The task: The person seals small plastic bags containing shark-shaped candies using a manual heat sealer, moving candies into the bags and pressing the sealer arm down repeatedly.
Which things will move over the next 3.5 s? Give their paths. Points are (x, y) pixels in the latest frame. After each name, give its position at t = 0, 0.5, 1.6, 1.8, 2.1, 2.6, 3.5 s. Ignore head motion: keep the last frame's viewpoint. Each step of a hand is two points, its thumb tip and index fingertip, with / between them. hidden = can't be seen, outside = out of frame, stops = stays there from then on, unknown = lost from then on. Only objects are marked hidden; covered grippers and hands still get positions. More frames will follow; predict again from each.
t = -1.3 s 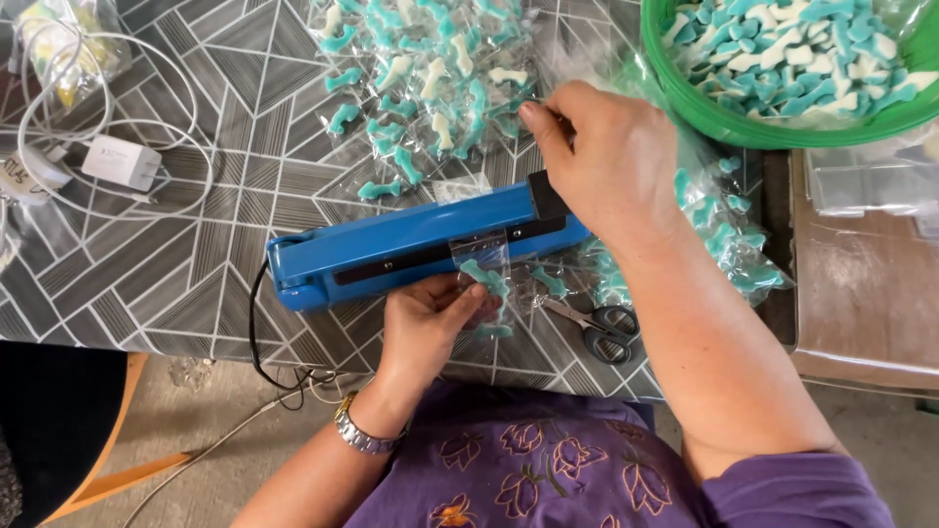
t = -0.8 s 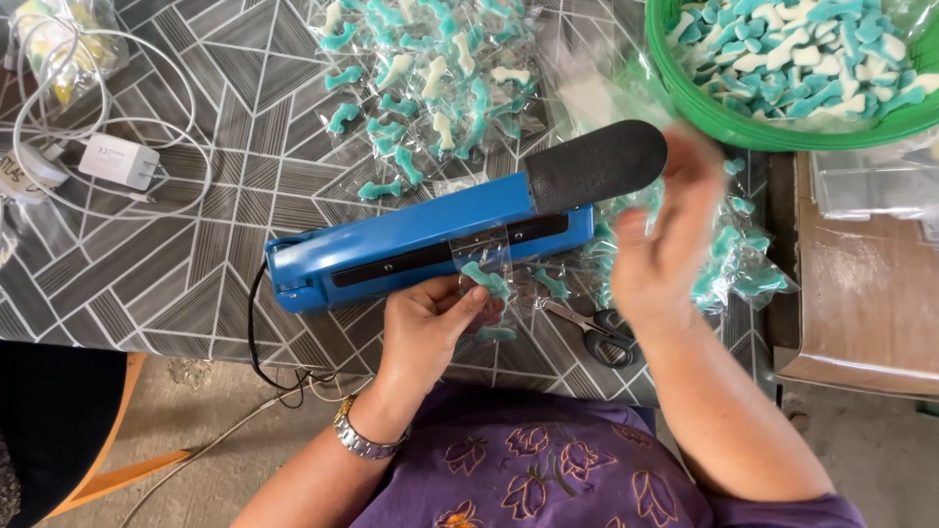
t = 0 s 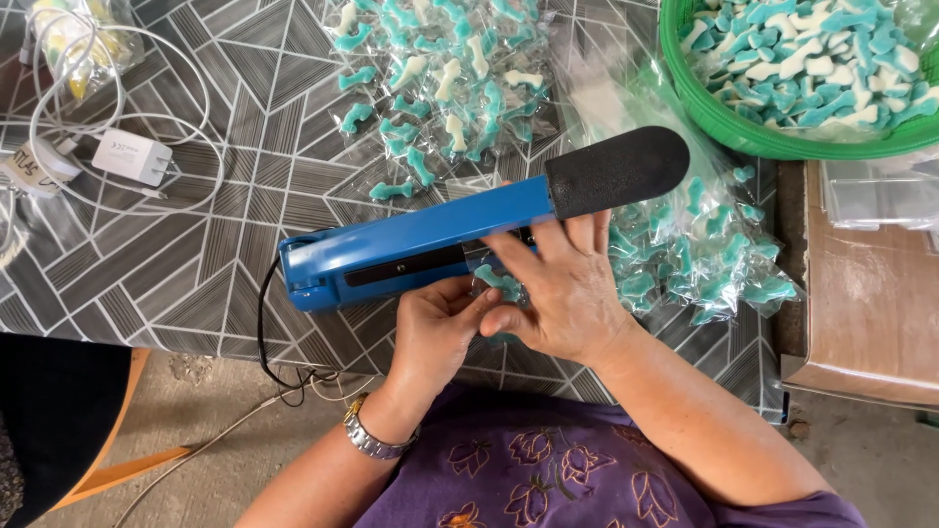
small clear bag with teal shark candy: (496, 277) (494, 275) (495, 277) (495, 277) (494, 277) (504, 283) (568, 284)
left hand: (493, 294)/(489, 288) (498, 293)/(494, 290) (500, 294)/(495, 286) (504, 292)/(498, 285) (505, 291)/(500, 284) (515, 303)/(513, 292) (563, 301)/(568, 287)
right hand: (474, 337)/(482, 230) (460, 334)/(454, 230) (512, 232)/(512, 227) (513, 232)/(518, 221) (509, 223)/(510, 193) (531, 245)/(526, 234) (651, 262)/(658, 251)

